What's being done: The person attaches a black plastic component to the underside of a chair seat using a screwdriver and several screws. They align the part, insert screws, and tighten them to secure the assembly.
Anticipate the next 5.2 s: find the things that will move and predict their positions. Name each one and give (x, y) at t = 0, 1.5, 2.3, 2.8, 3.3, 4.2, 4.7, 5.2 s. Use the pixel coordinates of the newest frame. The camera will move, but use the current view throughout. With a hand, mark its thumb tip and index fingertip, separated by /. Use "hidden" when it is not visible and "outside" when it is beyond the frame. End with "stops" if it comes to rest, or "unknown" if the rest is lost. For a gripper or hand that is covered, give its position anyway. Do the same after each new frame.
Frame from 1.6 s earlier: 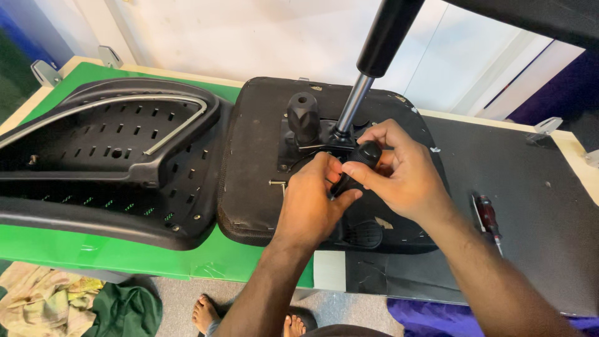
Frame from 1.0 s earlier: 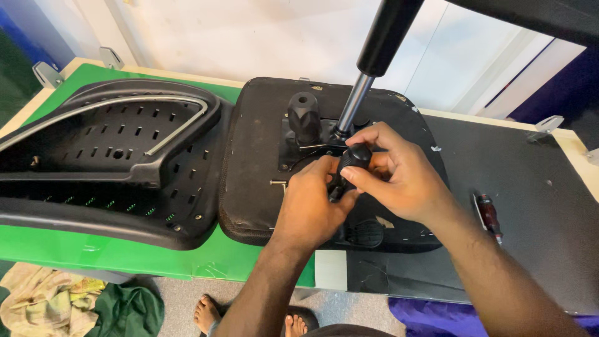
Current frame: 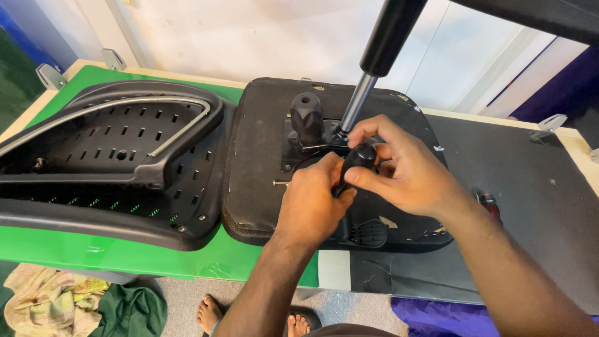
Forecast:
right hand: (351, 175)/(355, 144) (360, 166)/(354, 147) (355, 162)/(356, 144) (356, 167)/(354, 148) (357, 168)/(354, 141) (356, 162)/(359, 145) (359, 163)/(351, 144) (355, 171)/(357, 141)

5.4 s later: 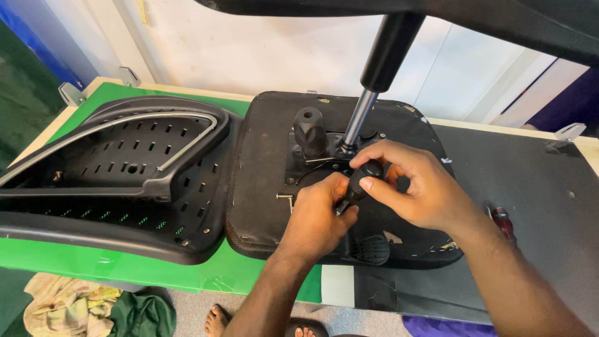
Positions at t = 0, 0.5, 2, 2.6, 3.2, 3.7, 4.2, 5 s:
left hand: (356, 209)/(351, 192) (357, 209)/(345, 191) (356, 208)/(346, 194) (355, 207)/(342, 193) (356, 210)/(341, 194) (360, 211)/(344, 188) (353, 212)/(349, 197) (358, 210)/(337, 197)
right hand: (364, 183)/(355, 166) (354, 189)/(360, 162) (361, 183)/(361, 154) (360, 184)/(366, 159) (358, 181)/(362, 160) (363, 178)/(362, 160) (364, 181)/(359, 164) (363, 183)/(367, 165)

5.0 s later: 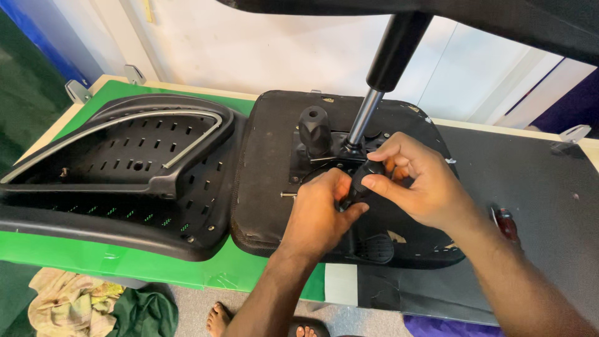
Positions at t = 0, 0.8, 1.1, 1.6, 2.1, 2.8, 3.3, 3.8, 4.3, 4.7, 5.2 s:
left hand: (361, 209)/(341, 195) (361, 206)/(345, 193) (358, 209)/(354, 192) (356, 212)/(350, 196) (360, 209)/(348, 194) (361, 209)/(346, 191) (362, 208)/(341, 192) (366, 216)/(346, 194) (359, 211)/(351, 194) (361, 211)/(348, 196) (367, 211)/(351, 184)

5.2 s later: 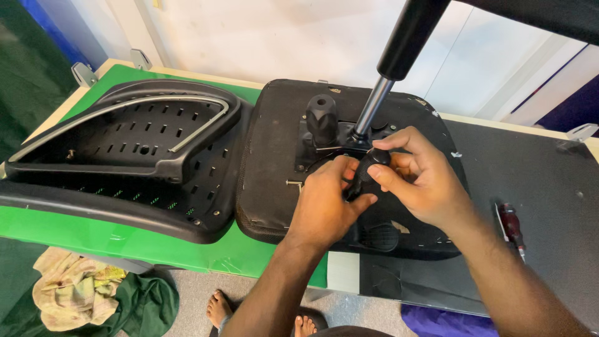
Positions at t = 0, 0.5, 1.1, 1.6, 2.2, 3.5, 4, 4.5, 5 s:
left hand: (372, 200)/(357, 173) (364, 199)/(358, 182) (365, 202)/(357, 184) (371, 204)/(354, 189) (371, 203)/(353, 185) (370, 201)/(355, 183) (373, 203)/(356, 178) (363, 202)/(358, 186) (363, 200)/(355, 185)
right hand: (377, 171)/(379, 150) (379, 174)/(375, 153) (382, 178)/(377, 153) (371, 183)/(376, 157) (375, 177)/(383, 154) (378, 174)/(384, 155) stops

